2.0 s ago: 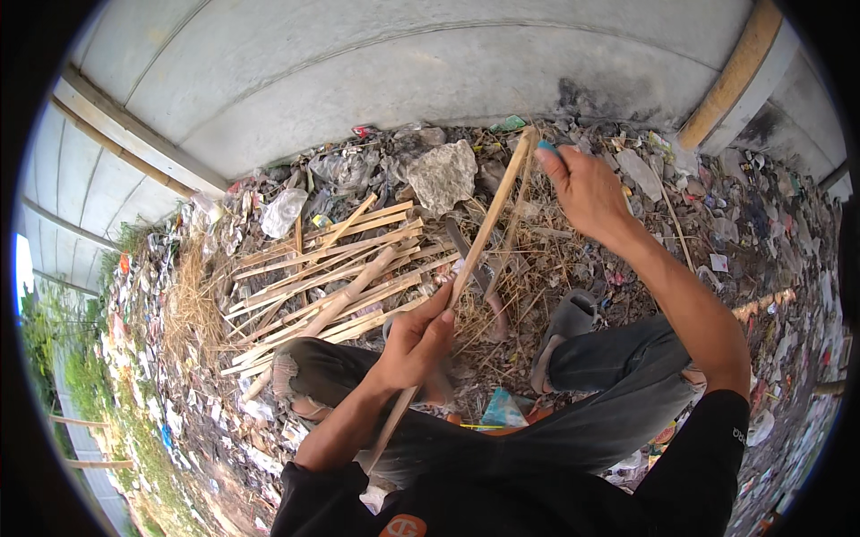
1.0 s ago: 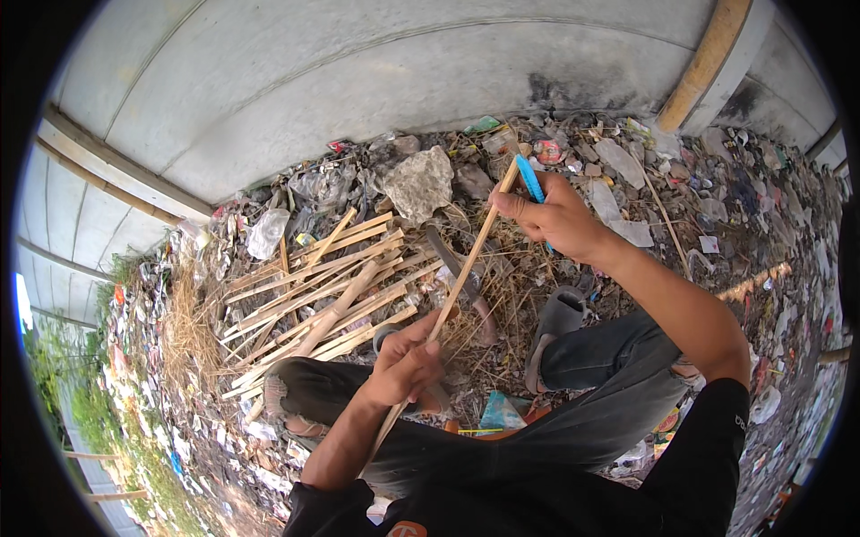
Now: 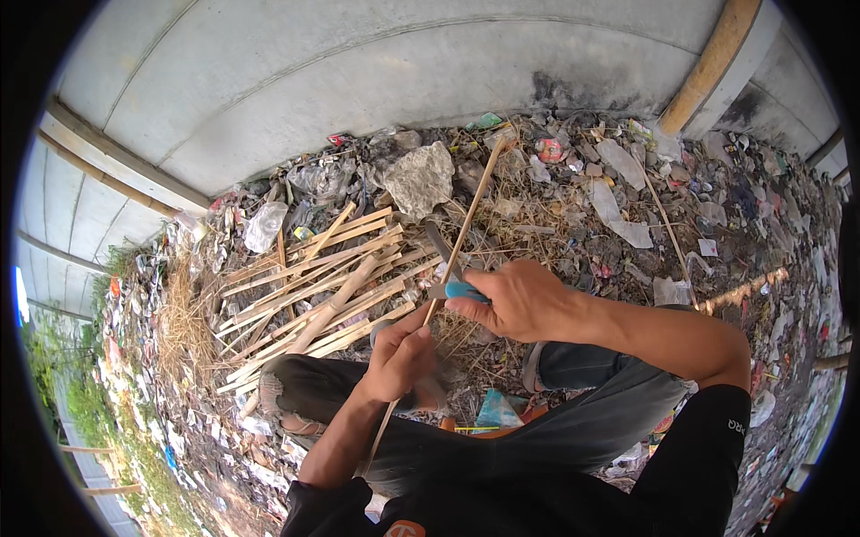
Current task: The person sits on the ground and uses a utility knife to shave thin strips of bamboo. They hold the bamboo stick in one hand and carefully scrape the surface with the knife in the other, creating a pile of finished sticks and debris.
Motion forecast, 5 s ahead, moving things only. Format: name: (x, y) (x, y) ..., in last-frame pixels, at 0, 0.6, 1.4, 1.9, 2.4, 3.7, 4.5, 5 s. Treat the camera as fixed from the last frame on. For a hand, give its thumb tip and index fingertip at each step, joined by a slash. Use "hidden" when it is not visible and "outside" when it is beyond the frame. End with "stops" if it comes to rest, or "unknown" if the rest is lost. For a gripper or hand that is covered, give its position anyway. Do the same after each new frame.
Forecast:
long thin bamboo strip: (442, 282) (450, 313) (438, 299) (430, 293) (438, 289) (444, 297) (467, 308) (462, 306)
blue utility knife: (466, 291) (589, 107) (512, 168) (484, 232) (462, 294) (485, 264) (558, 166) (555, 161)
left hand: (423, 329)/(438, 302) (430, 341)/(449, 310) (423, 320)/(450, 302) (425, 324)/(431, 293) (428, 329)/(430, 297) (437, 341)/(435, 304) (455, 350)/(457, 309) (444, 352)/(456, 314)
right hand: (458, 289)/(484, 275) (573, 109)/(591, 145) (487, 204)/(517, 209) (475, 240)/(512, 243) (456, 299)/(491, 283) (484, 235)/(520, 238) (532, 178)/(550, 197) (518, 184)/(544, 205)

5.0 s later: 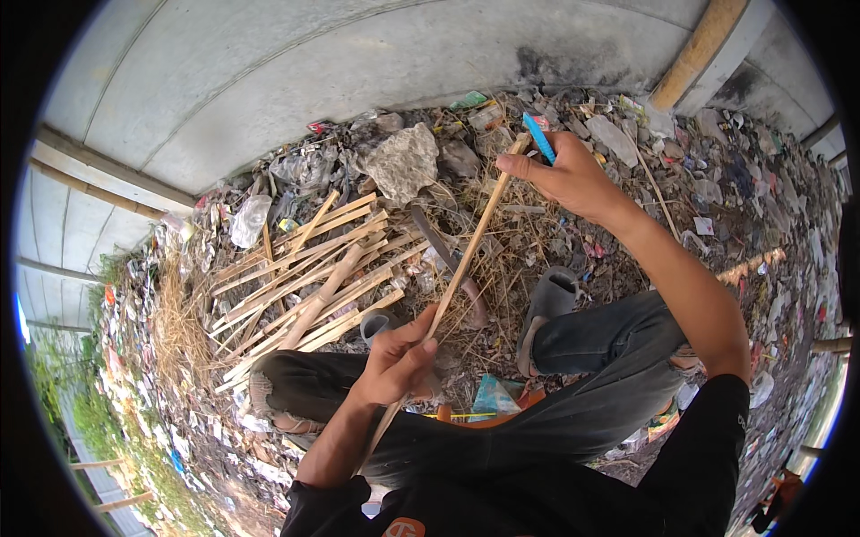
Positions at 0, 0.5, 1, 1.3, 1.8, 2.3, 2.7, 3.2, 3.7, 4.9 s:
long thin bamboo strip: (446, 298) (115, 307) (240, 287) (436, 264) (534, 176) (475, 156) (469, 166) (457, 167) (466, 165) (444, 165)
blue utility knife: (540, 140) (503, 195) (449, 269) (509, 205) (588, 131) (458, 295) (484, 206) (469, 214) (485, 220) (502, 184)
left hand: (430, 346)/(441, 306) (124, 315)/(102, 276) (190, 347)/(211, 305) (415, 312)/(412, 261) (458, 320)/(480, 294) (422, 305)/(440, 324) (423, 301)/(452, 290) (410, 310)/(453, 303) (415, 299)/(448, 292) (399, 295)/(431, 286)
right hand: (500, 166)/(530, 186) (478, 241)/(490, 215) (416, 292)/(419, 283) (476, 185)/(463, 211) (565, 113)/(539, 122) (450, 310)/(481, 289) (469, 227)/(505, 212) (457, 233)/(492, 211) (471, 237)/(499, 227) (511, 190)/(484, 177)

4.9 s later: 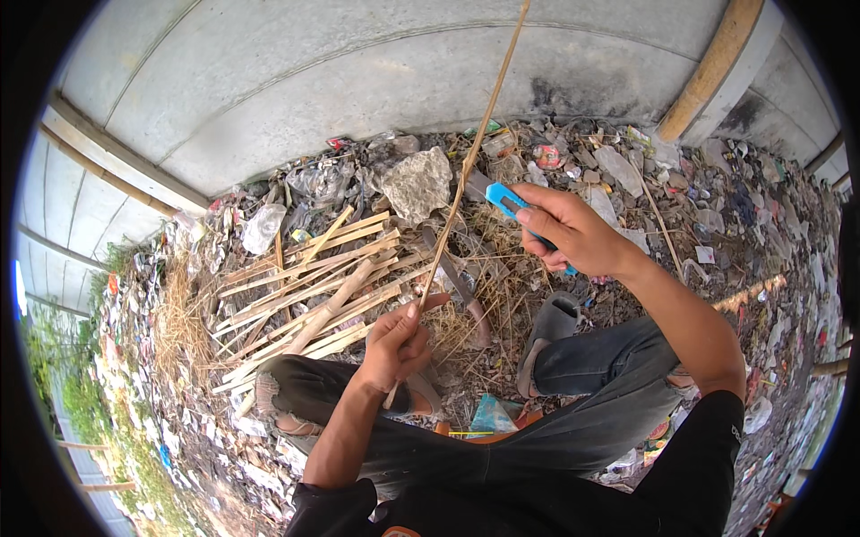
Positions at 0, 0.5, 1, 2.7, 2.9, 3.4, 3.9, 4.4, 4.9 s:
long thin bamboo strip: (461, 188) (463, 187) (463, 192) (344, 154) (379, 127) (388, 109) (371, 117) (384, 105) (370, 103)
blue utility knife: (513, 207) (489, 243) (481, 219) (414, 179) (436, 150) (438, 133) (456, 174) (438, 143) (454, 161)
left hand: (411, 306)/(441, 301) (413, 306)/(445, 302) (416, 309)/(443, 300) (305, 129)/(288, 94) (349, 87)/(335, 56) (360, 55)/(352, 26) (337, 74)/(332, 46) (349, 59)/(341, 30) (329, 58)/(325, 32)
right hand: (522, 213)/(497, 200) (498, 250)/(495, 234) (474, 231)/(512, 228) (418, 195)/(447, 199) (433, 161)/(459, 177) (435, 143)/(464, 155) (437, 153)/(463, 186) (438, 156)/(461, 163) (433, 141)/(461, 172)

